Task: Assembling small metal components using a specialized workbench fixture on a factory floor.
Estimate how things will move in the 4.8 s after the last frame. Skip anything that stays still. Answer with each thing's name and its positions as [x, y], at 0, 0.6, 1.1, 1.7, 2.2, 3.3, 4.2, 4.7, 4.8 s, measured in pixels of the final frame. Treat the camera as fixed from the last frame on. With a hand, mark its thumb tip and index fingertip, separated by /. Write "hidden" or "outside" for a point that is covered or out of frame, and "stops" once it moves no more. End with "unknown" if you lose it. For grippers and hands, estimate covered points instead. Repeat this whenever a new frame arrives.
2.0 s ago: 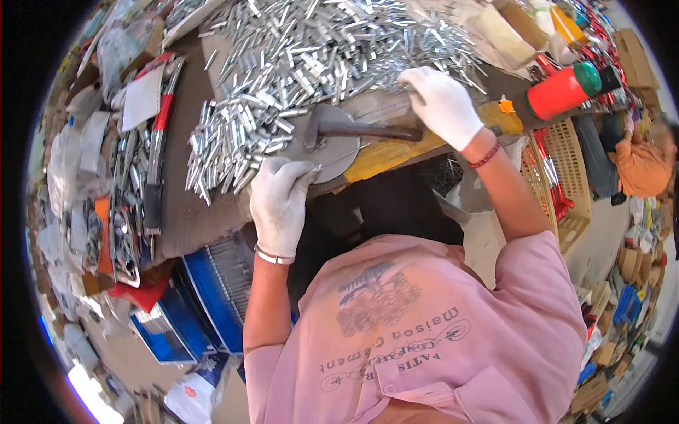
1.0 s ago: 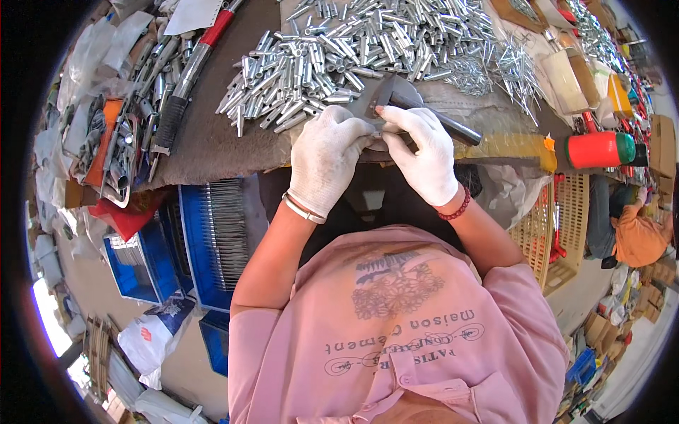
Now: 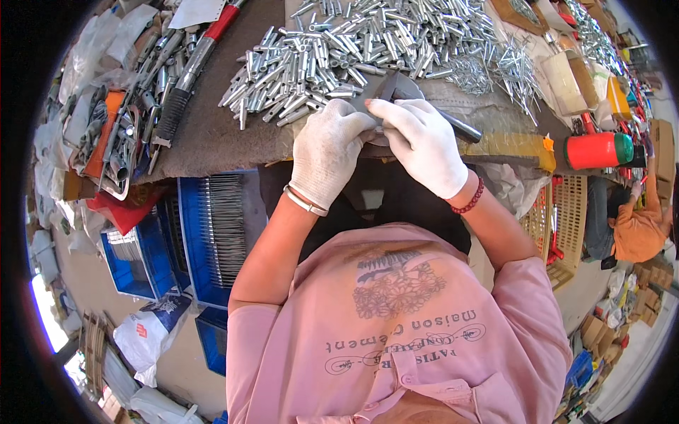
small dark hammer: [408, 92] [426, 116] [427, 117] [415, 100] stops
silver sleeve with thin rod: [379, 128] [384, 127] [383, 126] [380, 145] [360, 141] hidden hidden hidden hidden
silver metal sleeve: hidden hidden hidden hidden hidden hidden [349, 107] [378, 124] [379, 125]
left hand: [368, 133]/[371, 128] [367, 132]/[368, 125] [367, 130]/[365, 124] [360, 138]/[361, 119] [365, 161]/[340, 130] [219, 236]/[212, 243] [340, 110]/[349, 99] [371, 131]/[371, 122] [368, 129]/[368, 123]
right hand: [392, 127]/[373, 105] [445, 141]/[436, 109] [449, 146]/[434, 120] [403, 173]/[405, 166] [383, 198]/[378, 187] [418, 133]/[407, 114] [492, 121]/[493, 115] [503, 95]/[502, 89] [462, 111]/[458, 97]

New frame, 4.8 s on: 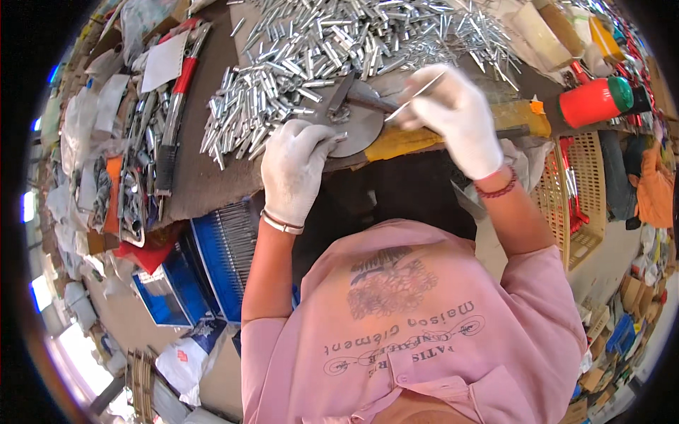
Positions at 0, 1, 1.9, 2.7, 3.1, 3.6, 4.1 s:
small dark hammer: [371, 103] [371, 103] [371, 103] [371, 103] [371, 103] [373, 134] [372, 98]
thin metal rod: [416, 95] [354, 137] [362, 134] [347, 137] [358, 134] stops
right hand: [420, 98]/[412, 86] [376, 130]/[375, 131] [435, 81]/[439, 79] [351, 136]/[349, 132] [378, 118]/[364, 99] [401, 148]/[371, 130] [382, 144]/[385, 132]

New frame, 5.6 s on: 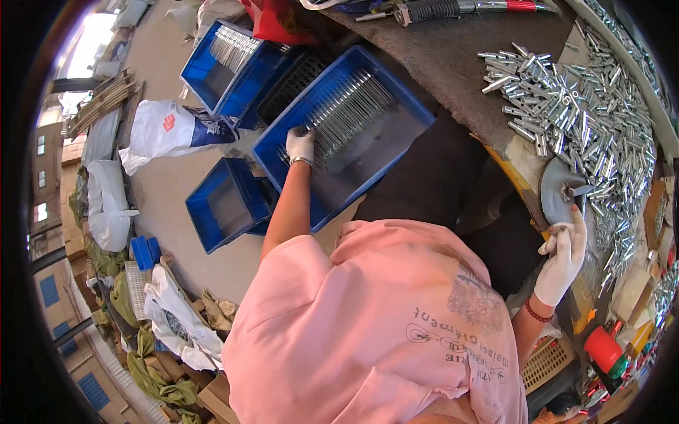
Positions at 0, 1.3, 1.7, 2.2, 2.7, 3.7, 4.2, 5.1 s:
silver metal sleeve: hidden [528, 158] [548, 197] [548, 198] [544, 198] [541, 197] [544, 200] [546, 203]
thin metal rod: hidden hidden hidden hidden [545, 205] [552, 217] stops
left hand: [313, 134]/[303, 127] [522, 157]/[524, 151] [543, 195]/[545, 189] [543, 197]/[546, 192] [538, 194]/[543, 190] [534, 193]/[541, 191] [538, 195]/[544, 194] [540, 199]/[545, 197]
right hand: [565, 228]/[573, 205] [594, 297]/[595, 299] [596, 306]/[599, 305] [560, 230]/[559, 223] [551, 217]/[550, 217] [590, 251]/[591, 254] [589, 240]/[592, 241] [564, 223]/[573, 212]

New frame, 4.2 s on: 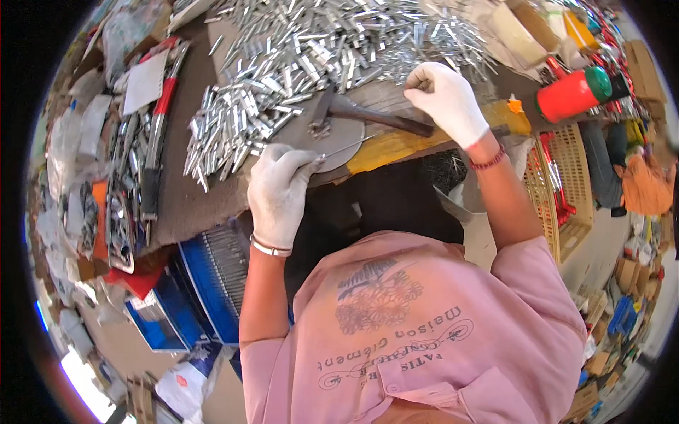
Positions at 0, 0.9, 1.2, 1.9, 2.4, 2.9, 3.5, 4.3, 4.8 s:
silver metal sleeve: [320, 158] [323, 157] [323, 155] [322, 156] [319, 163] [239, 226] hidden hidden hidden
thin metal rod: [349, 146] [339, 151] [352, 144] [347, 152] [343, 192] [274, 241] hidden hidden hidden
left hand: [314, 163]/[312, 159] [319, 162]/[315, 158] [318, 160]/[312, 156] [317, 163]/[314, 155] [316, 188]/[300, 161] [253, 237]/[236, 229] [237, 289]/[231, 293] [259, 159]/[262, 150] [290, 166]/[289, 160]
right hand: [409, 92]/[414, 86] [354, 140]/[340, 126] [384, 131]/[367, 106] [369, 155]/[371, 144] [355, 210]/[345, 205] [377, 148]/[362, 119] [378, 133]/[364, 114] [385, 171]/[369, 161] [444, 77]/[443, 67]

